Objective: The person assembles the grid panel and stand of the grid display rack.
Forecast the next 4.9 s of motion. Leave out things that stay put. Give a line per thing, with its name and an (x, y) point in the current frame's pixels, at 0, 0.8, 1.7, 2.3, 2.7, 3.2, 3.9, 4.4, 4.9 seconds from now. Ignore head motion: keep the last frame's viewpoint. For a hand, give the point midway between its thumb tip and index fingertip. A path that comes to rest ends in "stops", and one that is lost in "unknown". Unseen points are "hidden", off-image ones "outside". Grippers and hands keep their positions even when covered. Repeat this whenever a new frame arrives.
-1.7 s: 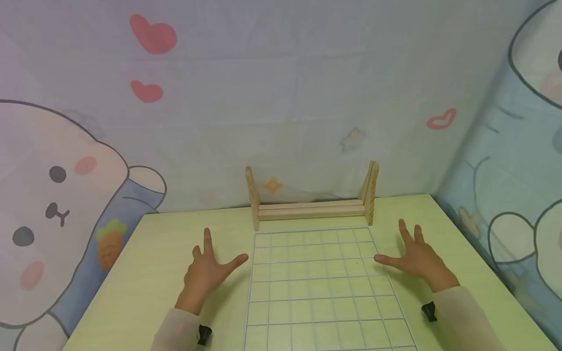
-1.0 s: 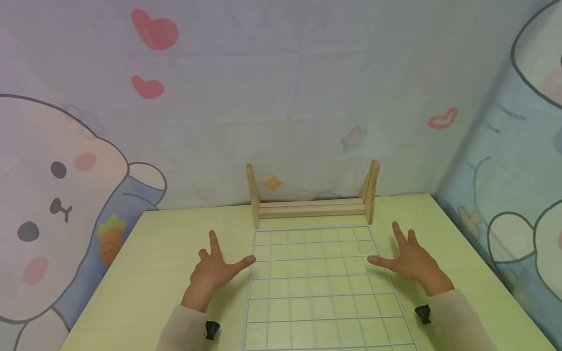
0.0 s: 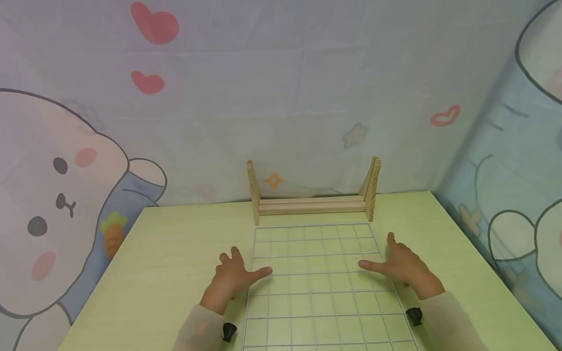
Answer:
left hand: (251, 253) (259, 260) (266, 269) (266, 265) (264, 262) (261, 261) (261, 267) (257, 266) (252, 268)
right hand: (369, 244) (362, 251) (360, 263) (359, 259) (361, 255) (362, 255) (363, 252) (366, 247) (367, 247)

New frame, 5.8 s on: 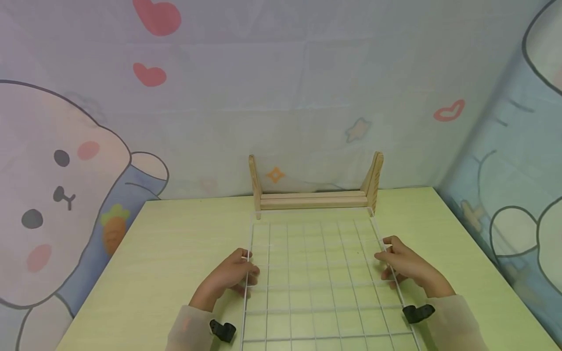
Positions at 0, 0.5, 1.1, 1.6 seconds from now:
left hand: (256, 256) (254, 252) (255, 245) (256, 244)

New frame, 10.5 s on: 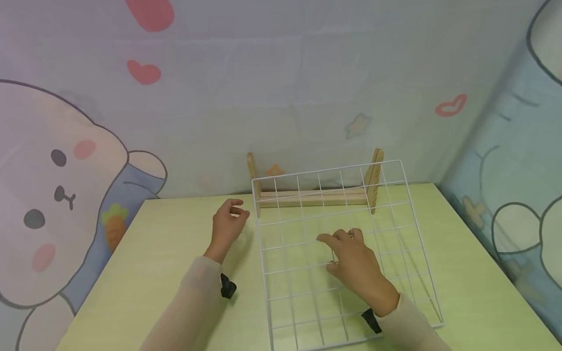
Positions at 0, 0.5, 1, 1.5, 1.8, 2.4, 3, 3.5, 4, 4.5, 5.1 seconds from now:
left hand: (247, 205) (239, 192) (242, 185) (249, 180) (251, 184) (256, 181) (254, 183) (254, 184) (253, 186) (253, 189) (250, 190)

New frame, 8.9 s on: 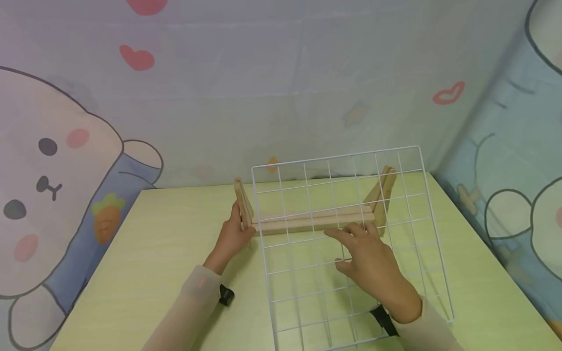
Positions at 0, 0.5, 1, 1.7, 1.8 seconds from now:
white wire grid panel: (349, 242) (352, 240) (357, 229) (361, 201) (360, 197)
right hand: (327, 243) (328, 241) (331, 230) (335, 205) (334, 201)

